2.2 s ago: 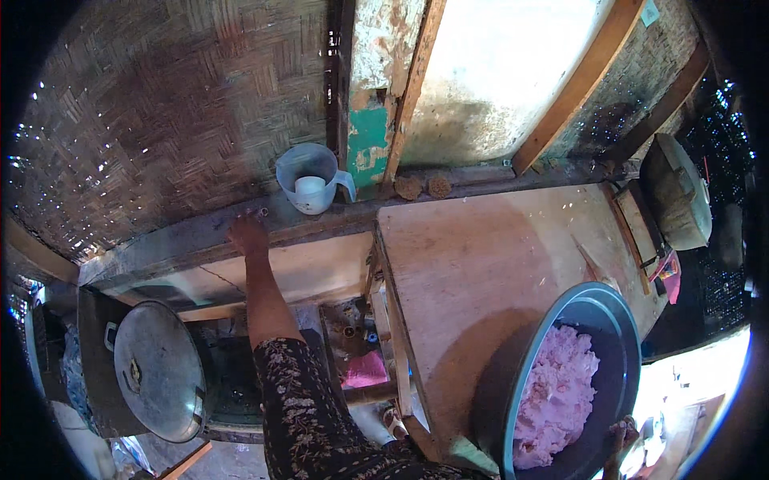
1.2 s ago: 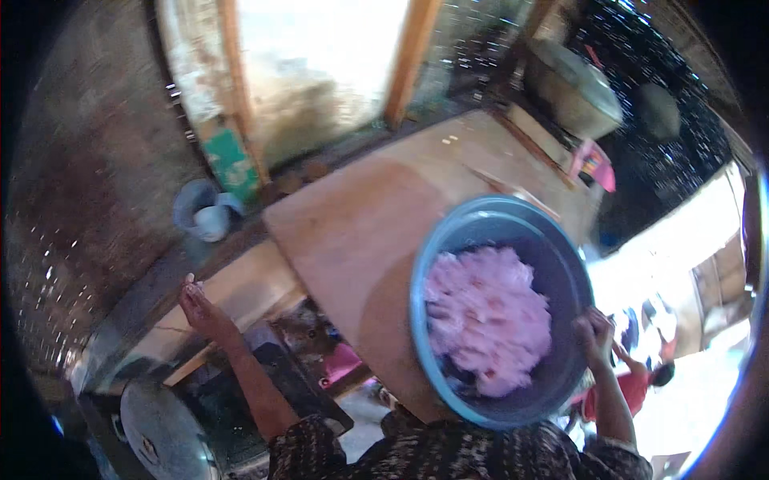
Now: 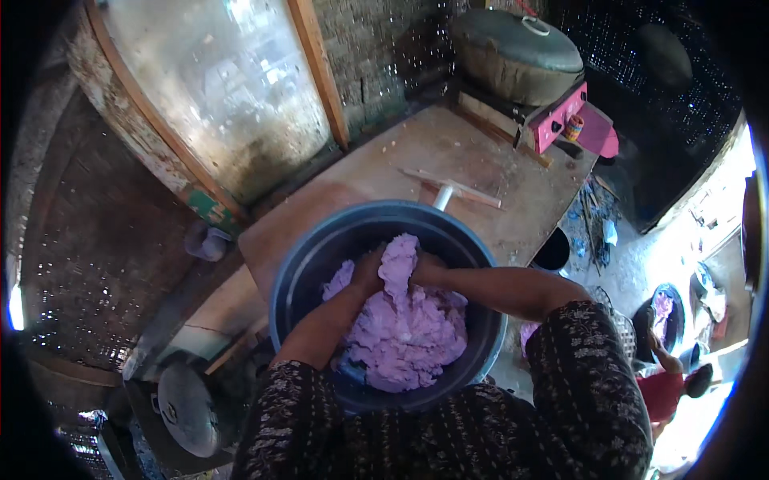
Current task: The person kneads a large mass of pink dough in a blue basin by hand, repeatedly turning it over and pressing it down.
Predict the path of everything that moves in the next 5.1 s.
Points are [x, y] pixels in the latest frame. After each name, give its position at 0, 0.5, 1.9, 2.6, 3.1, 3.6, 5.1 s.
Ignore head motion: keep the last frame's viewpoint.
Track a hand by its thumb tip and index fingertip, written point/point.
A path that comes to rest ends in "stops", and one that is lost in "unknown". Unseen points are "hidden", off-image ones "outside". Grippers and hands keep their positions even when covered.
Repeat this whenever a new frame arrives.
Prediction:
left hand: [396, 271]/[389, 246] [370, 389]/[377, 341] [341, 289]/[331, 274] [362, 310]/[351, 290] [363, 320]/[350, 293] [393, 369]/[401, 318] [579, 220]/[578, 213]
right hand: [401, 286]/[408, 253] [434, 377]/[407, 334] [329, 274]/[331, 276] [443, 369]/[433, 337] [396, 325]/[384, 303] [442, 347]/[411, 313] [596, 384]/[585, 381]

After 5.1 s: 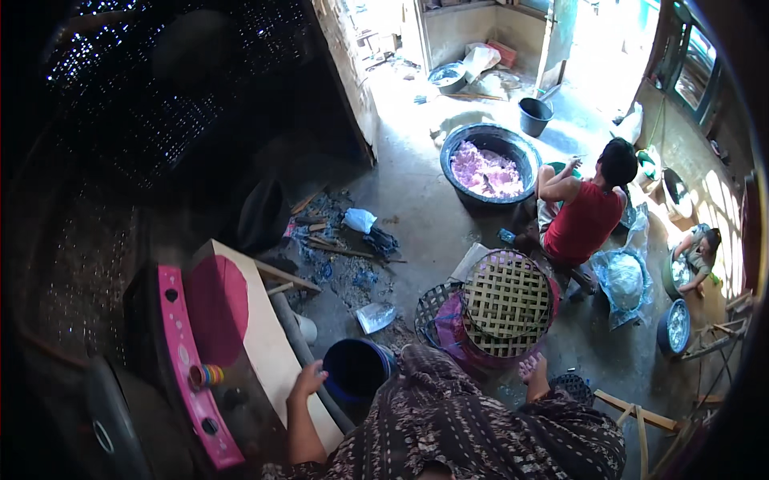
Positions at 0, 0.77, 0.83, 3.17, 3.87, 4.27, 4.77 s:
lump of pale pink dough: hidden hidden hidden [461, 164] [463, 176] [465, 176] [477, 140]
small dough-covered scoop: hidden hidden hidden [462, 159] [470, 164] [487, 185] [487, 185]
left hand: [328, 374]/[319, 362] [328, 311]/[327, 313] [329, 300]/[328, 303] [450, 162]/[447, 156] [453, 172]/[460, 174] [455, 169]/[463, 174] [476, 132]/[471, 135]
right hand: [538, 352]/[528, 356] [494, 235]/[482, 243] [493, 223]/[482, 231] [463, 158]/[466, 165] [476, 163]/[482, 171] [475, 168]/[473, 176] [489, 145]/[481, 144]

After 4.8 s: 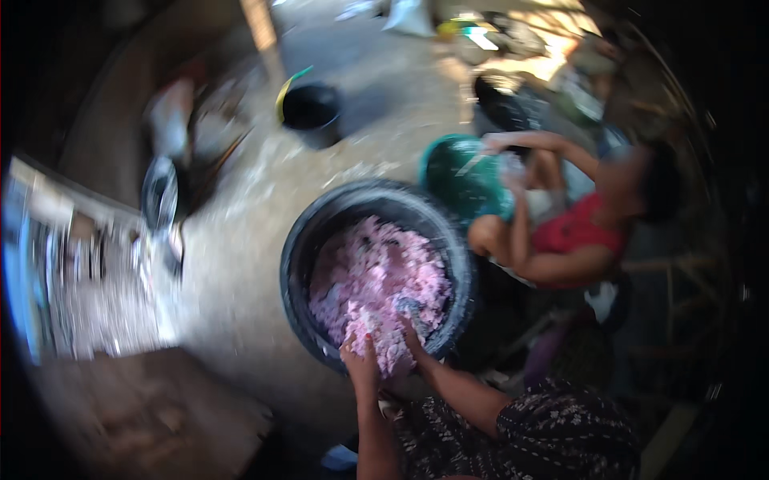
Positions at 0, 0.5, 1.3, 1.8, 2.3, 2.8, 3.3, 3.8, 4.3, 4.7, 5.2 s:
lump of pale pink dough: [377, 336] [498, 417] hidden hidden hidden hidden hidden hidden hidden hidden hidden
left hand: [368, 337]/[354, 337] [545, 394]/[503, 346] unknown
right hand: [398, 316]/[378, 320] [516, 415]/[519, 395] unknown

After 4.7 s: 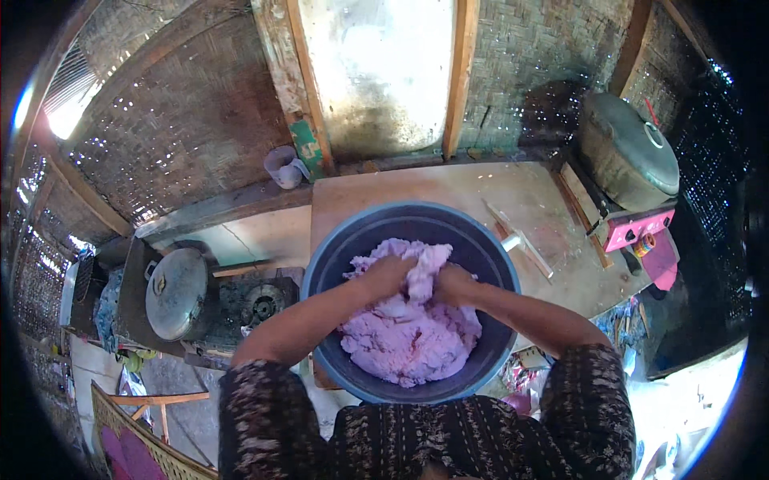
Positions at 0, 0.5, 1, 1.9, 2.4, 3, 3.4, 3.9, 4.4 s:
left hand: [405, 289]/[407, 265] [390, 288]/[380, 265] [383, 323]/[384, 300] [375, 246]/[375, 241] [423, 329]/[418, 267] [403, 284]/[404, 259] [371, 345]/[389, 284] [389, 268]/[383, 253] [440, 329]/[436, 284]
right hand: [430, 299]/[431, 280] [402, 293]/[399, 267] [437, 319]/[429, 305] [386, 304]/[379, 292] [445, 321]/[438, 285] [428, 283]/[422, 260] [448, 310]/[415, 280] [409, 270]/[406, 252] [454, 315]/[443, 281]

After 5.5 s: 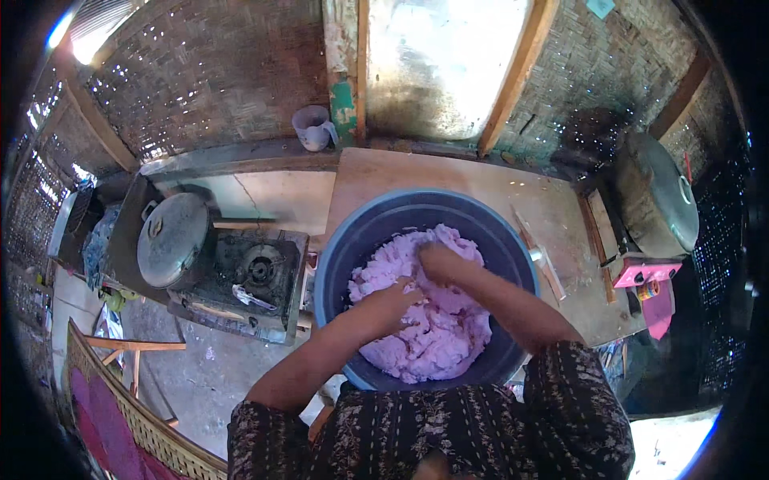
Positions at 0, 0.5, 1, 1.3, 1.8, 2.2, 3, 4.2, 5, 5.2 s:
left hand: [410, 324]/[418, 302] [411, 324]/[413, 306] [412, 322]/[414, 307] [415, 319]/[416, 311] [408, 248]/[399, 236] [418, 227]/[409, 214] [448, 308]/[451, 251] [401, 268]/[402, 249] [420, 355]/[427, 323] [425, 319]/[423, 301]
right hand: [430, 270]/[428, 264] [419, 234]/[419, 233] [391, 231]/[404, 227] [335, 237]/[324, 225] [433, 240]/[441, 249] [407, 277]/[422, 269] [454, 303]/[461, 255] [416, 282]/[419, 252] [466, 332]/[457, 308] [465, 309]/[460, 294]

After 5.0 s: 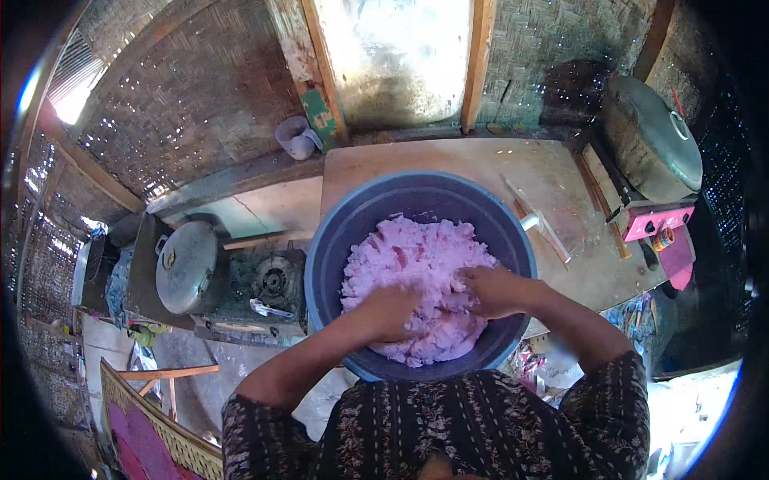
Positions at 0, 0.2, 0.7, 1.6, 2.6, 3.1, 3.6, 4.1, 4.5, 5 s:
left hand: [421, 337]/[425, 304] [421, 300]/[420, 283] [371, 211]/[366, 197] [213, 259]/[207, 247] [377, 214]/[362, 194] [427, 312]/[438, 250] [422, 241]/[416, 222] [450, 323]/[456, 261] [452, 241]/[449, 220] [389, 324]/[414, 262]
right hand: [467, 309]/[456, 286] [464, 286]/[458, 271] [357, 261]/[341, 251] [333, 245]/[329, 240] [402, 331]/[390, 309] [458, 308]/[450, 265] [433, 245]/[434, 225] [468, 333]/[465, 280] [458, 257]/[459, 221] [420, 332]/[426, 279]

